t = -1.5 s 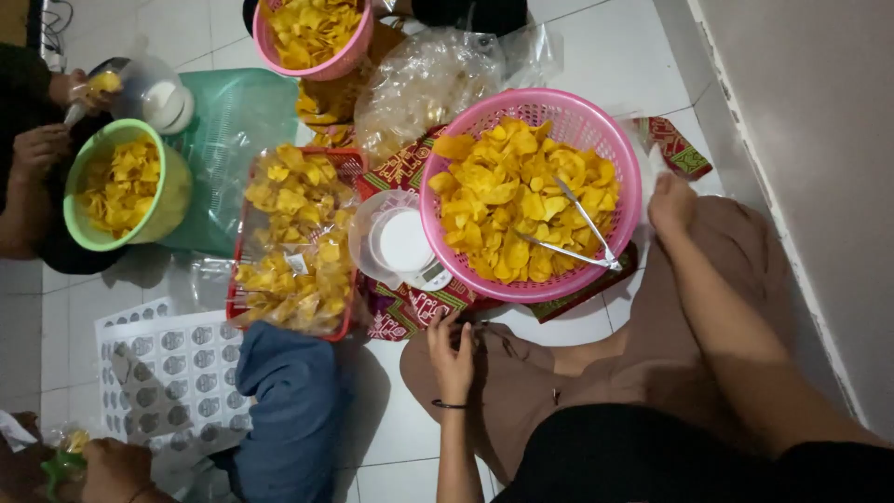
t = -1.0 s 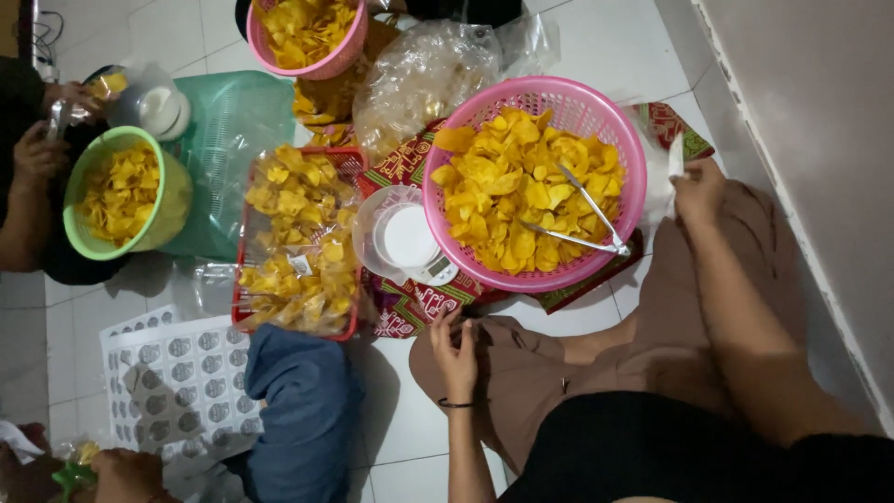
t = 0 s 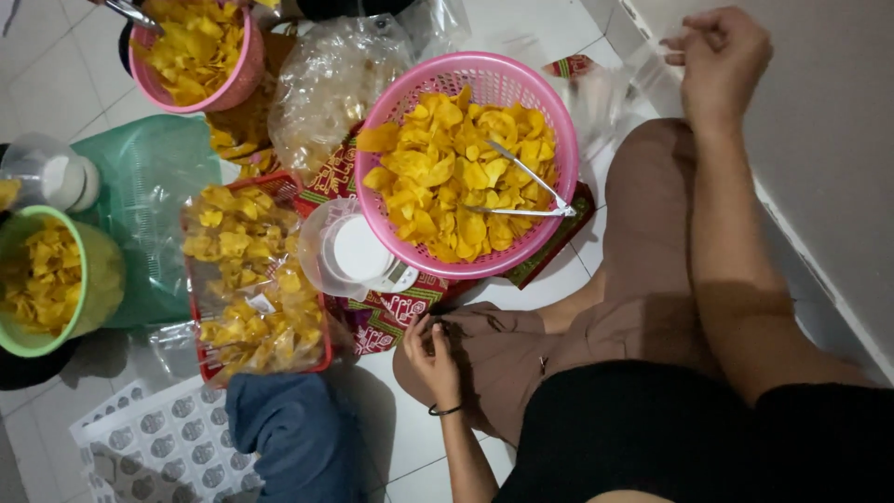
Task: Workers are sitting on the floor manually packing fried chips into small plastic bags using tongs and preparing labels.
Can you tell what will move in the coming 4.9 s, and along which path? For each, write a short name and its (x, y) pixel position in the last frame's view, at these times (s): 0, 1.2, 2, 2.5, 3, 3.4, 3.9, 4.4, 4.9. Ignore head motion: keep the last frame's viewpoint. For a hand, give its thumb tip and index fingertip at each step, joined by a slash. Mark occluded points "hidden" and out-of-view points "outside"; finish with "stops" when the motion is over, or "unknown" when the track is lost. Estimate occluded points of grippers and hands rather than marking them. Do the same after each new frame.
small clear plastic bag: (637, 78) (609, 170) (557, 297) (491, 267) (494, 230) (473, 207) (435, 306) stops
left hand: (438, 327)/(431, 317) (626, 210)/(625, 210) (516, 301)/(514, 278) (435, 290)/(433, 269) (440, 290)/(443, 276) (407, 322)/(417, 270) (483, 268)/(485, 254) (476, 273)/(475, 270) (419, 308)/(446, 258)
right hand: (693, 36)/(687, 26) (593, 117)/(589, 114) (583, 128)/(582, 137) (617, 182)/(551, 141) (572, 181)/(552, 175) (554, 193)/(563, 195) (522, 261)/(510, 256) (515, 255)/(507, 251) (491, 289)/(486, 283)

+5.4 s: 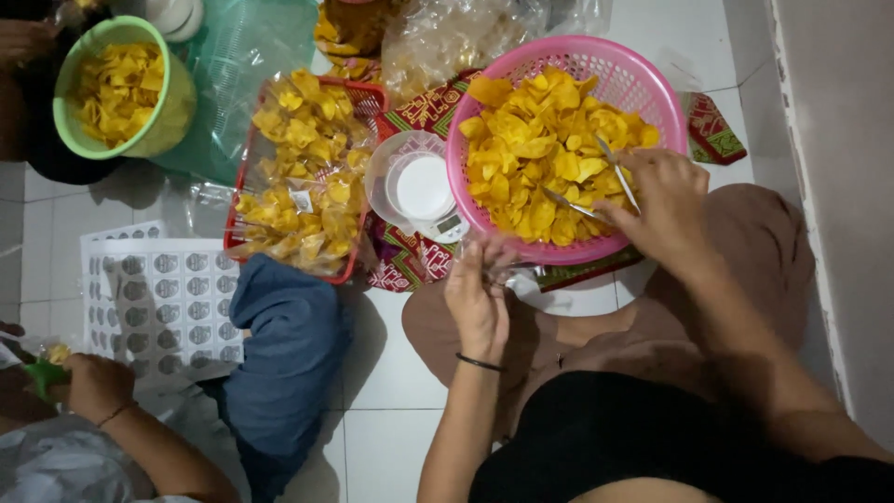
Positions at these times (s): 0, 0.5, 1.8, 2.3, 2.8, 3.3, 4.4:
metal tongs: (605, 193) (611, 172) (530, 288) (517, 282) (516, 284) (524, 269) (586, 205)
small clear plastic bag: (492, 263) (473, 259) (475, 267) (491, 260) (479, 256) (493, 275) (432, 285)
left hand: (468, 244)/(478, 233) (453, 242)/(463, 234) (521, 260)/(510, 256) (508, 246)/(496, 242) (520, 256)/(518, 255) (457, 263)/(469, 240) (395, 263)/(393, 253)
right hand: (596, 203)/(618, 152) (607, 208)/(614, 198) (547, 321)/(555, 298) (553, 297)/(530, 247) (557, 295)/(528, 240) (556, 287)/(529, 260) (607, 231)/(593, 196)

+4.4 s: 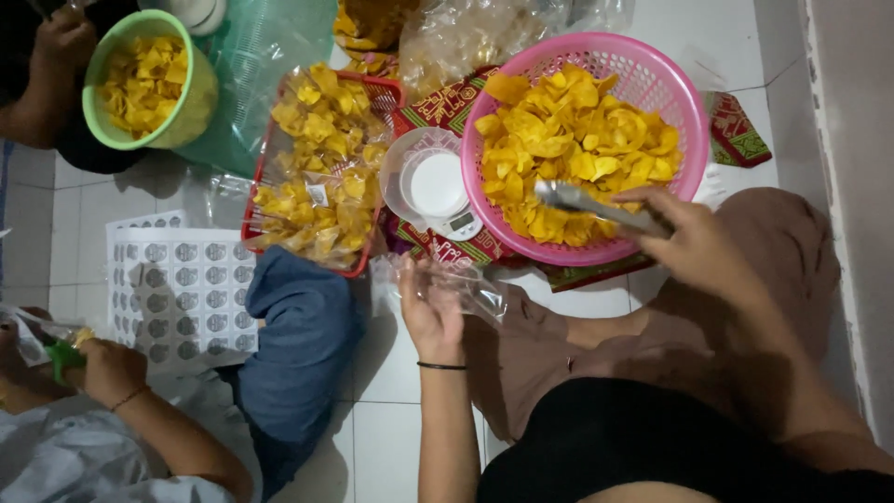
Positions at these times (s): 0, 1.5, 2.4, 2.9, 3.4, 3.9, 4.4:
metal tongs: (603, 210) (615, 174) (642, 174) (622, 173) (601, 182) (664, 205) (602, 230)
small yellow chip: hidden hidden hidden hidden hidden (541, 250) (509, 268)
right hand: (624, 237)/(611, 200) (590, 199)/(602, 140) (628, 184)/(630, 165) (614, 189)/(611, 174) (605, 201)/(587, 181) (657, 215)/(656, 188) (588, 237)/(589, 217)

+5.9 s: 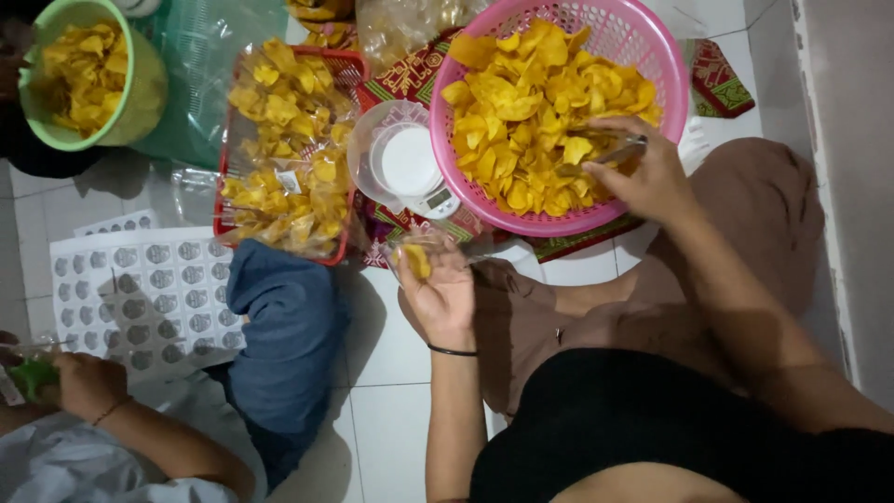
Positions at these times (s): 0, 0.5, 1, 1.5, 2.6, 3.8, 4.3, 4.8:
metal tongs: (609, 145) (615, 132) (615, 137) (592, 165) (685, 114) (651, 132) (621, 120) (626, 93)
right hand: (579, 171)/(591, 125) (576, 150)/(589, 131) (589, 160)/(590, 106) (579, 184)/(586, 156) (647, 151)/(678, 77) (605, 149)/(631, 118) (581, 150)/(602, 82) (584, 125)/(603, 71)

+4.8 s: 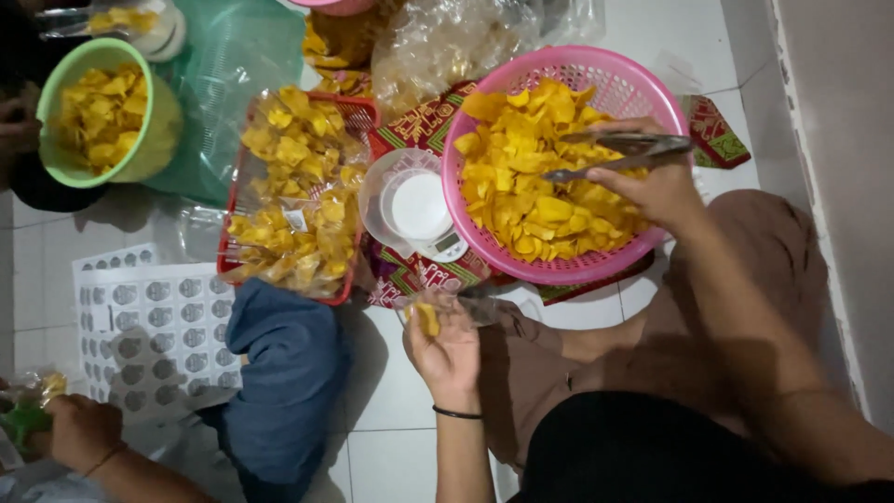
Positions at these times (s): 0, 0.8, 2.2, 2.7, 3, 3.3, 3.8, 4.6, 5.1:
metal tongs: (622, 152) (634, 207) (557, 316) (595, 320) (593, 329) (601, 327) (653, 225) (589, 231) (537, 99)
small clear plastic bag: (448, 310) (454, 313) (508, 297) (533, 301) (519, 304) (516, 312) (448, 321) stops
small yellow chip: (427, 320) (432, 320) (475, 293) (500, 293) (476, 304) (475, 313) (400, 335) stops
left hand: (412, 307)/(419, 298) (417, 308)/(424, 298) (469, 292)/(483, 273) (451, 304)/(497, 281) (456, 307)/(492, 282) (462, 309)/(481, 283) (398, 325)/(405, 308) (387, 321)/(395, 301) (390, 325)/(396, 305)
right hand: (584, 180)/(599, 132) (601, 225)/(604, 189) (533, 330)/(523, 300) (582, 346)/(554, 285) (582, 356)/(548, 297) (587, 367)/(561, 313) (615, 268)/(608, 191) (561, 255)/(561, 206) (524, 123)/(519, 89)

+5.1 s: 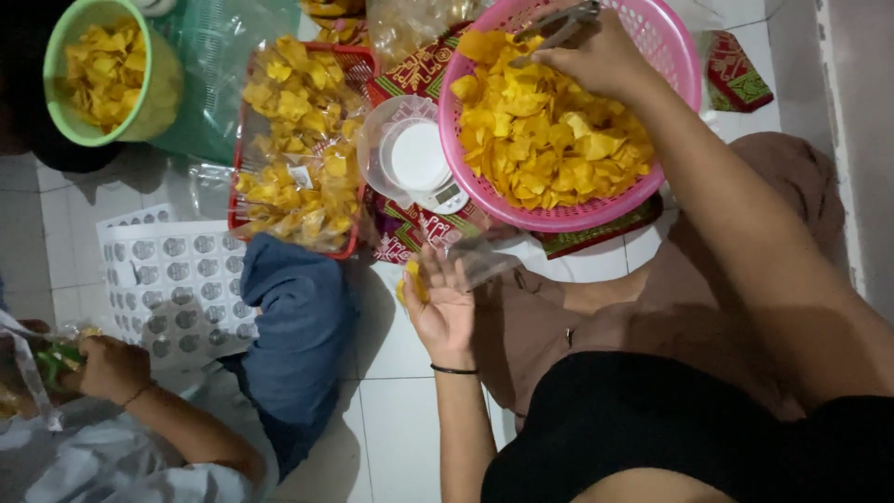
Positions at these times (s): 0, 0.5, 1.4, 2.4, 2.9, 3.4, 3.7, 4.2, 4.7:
metal tongs: (556, 31) (634, 55) (713, 140) (659, 189) (668, 208) (652, 197) (620, 210) (609, 223) (625, 208)
small clear plastic bag: (461, 270) (467, 265) (470, 240) (467, 240) (470, 235) (474, 238) (487, 247) (502, 250) (498, 254)
small yellow chip: (411, 284) (417, 285) (401, 283) (412, 280) (413, 278) (418, 278) (439, 272) stops
large flat yellow chip: hidden (547, 83) (555, 178) (532, 197) (538, 177) (519, 207) (501, 236) (499, 242) (489, 250)
left hand: (406, 277)/(411, 258) (412, 278)/(418, 257) (411, 266)/(406, 246) (424, 261)/(428, 235) (419, 262)/(417, 241) (431, 260)/(434, 244) (454, 249)/(455, 227) (460, 243)/(458, 219) (463, 249)/(456, 230)
right hand: (542, 59)/(536, 21) (603, 69)/(603, 44) (666, 153)/(670, 132) (610, 194)/(620, 171) (618, 202)/(634, 178) (606, 204)/(614, 187) (573, 219)/(577, 207) (570, 234)/(576, 216) (595, 238)/(588, 192)

